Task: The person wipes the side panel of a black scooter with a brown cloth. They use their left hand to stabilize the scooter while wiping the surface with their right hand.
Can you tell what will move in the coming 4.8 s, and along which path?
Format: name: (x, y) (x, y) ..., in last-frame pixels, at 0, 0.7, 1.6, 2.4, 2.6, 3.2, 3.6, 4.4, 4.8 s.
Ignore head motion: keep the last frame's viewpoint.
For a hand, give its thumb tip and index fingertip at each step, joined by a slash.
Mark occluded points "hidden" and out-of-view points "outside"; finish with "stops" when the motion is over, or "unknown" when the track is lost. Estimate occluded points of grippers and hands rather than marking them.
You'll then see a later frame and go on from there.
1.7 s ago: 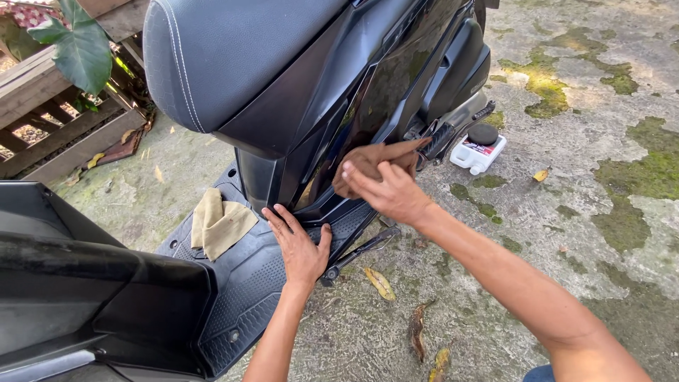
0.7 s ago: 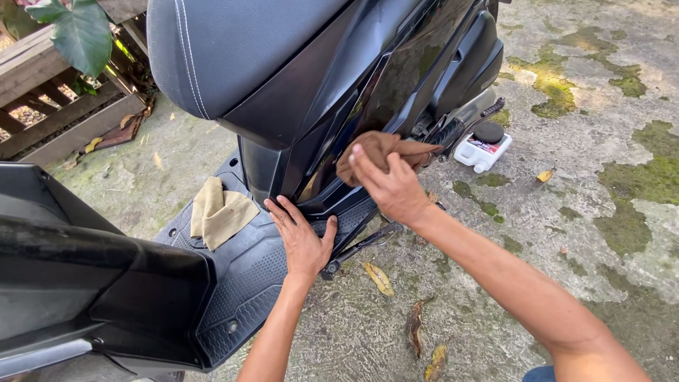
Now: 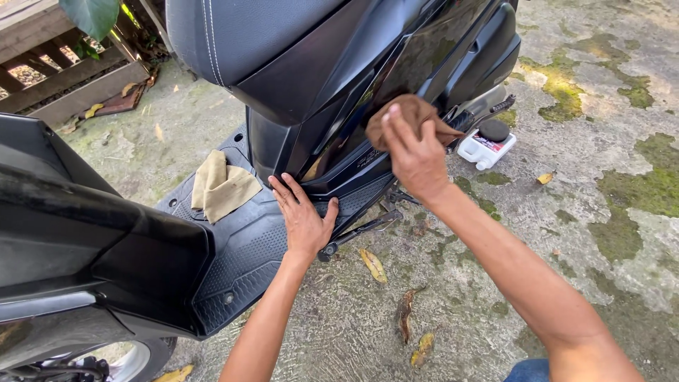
brown cloth: (406, 121) (426, 112) (392, 143) (385, 152) (369, 164) (371, 161) (427, 112) (424, 98) (392, 138)
right hand: (394, 136)/(383, 121) (415, 128)/(409, 109) (369, 172)/(351, 161) (373, 159)/(366, 152) (365, 171)/(349, 162) (363, 169)/(351, 160) (425, 122)/(417, 108) (407, 112)/(410, 83) (386, 148)/(368, 132)

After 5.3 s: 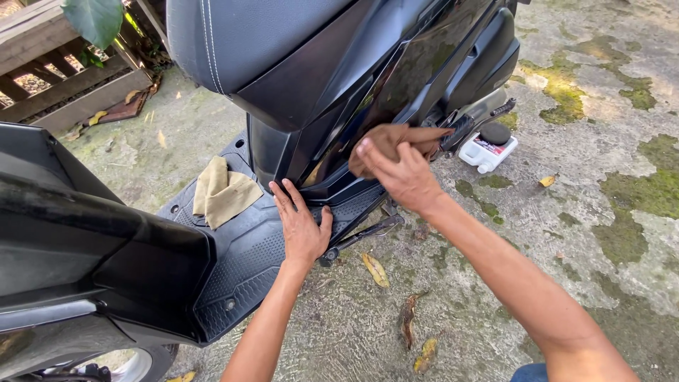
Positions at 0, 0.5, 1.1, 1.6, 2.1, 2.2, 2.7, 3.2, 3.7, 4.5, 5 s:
brown cloth: (388, 147) (376, 159) (381, 144) (380, 152) (390, 133) (385, 147) (387, 149) (391, 134) (396, 128) (397, 132) (386, 138)
right hand: (384, 159)/(364, 147) (372, 173)/(348, 158) (373, 158)/(349, 143) (374, 159)/(354, 144) (379, 148)/(362, 131) (379, 160)/(358, 145) (381, 159)/(362, 145) (381, 148)/(365, 132) (384, 140)/(371, 123) (388, 145)/(372, 130) (381, 150)/(357, 135)

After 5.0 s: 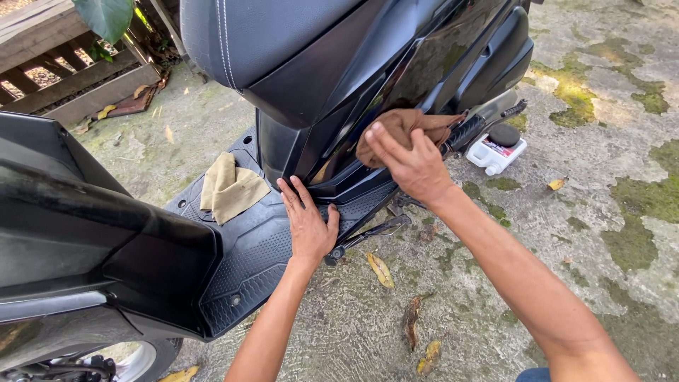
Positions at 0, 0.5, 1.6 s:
brown cloth: (398, 134) (399, 123) (425, 106)
right hand: (392, 146)/(368, 130) (388, 134)/(371, 116) (410, 119)/(406, 89)

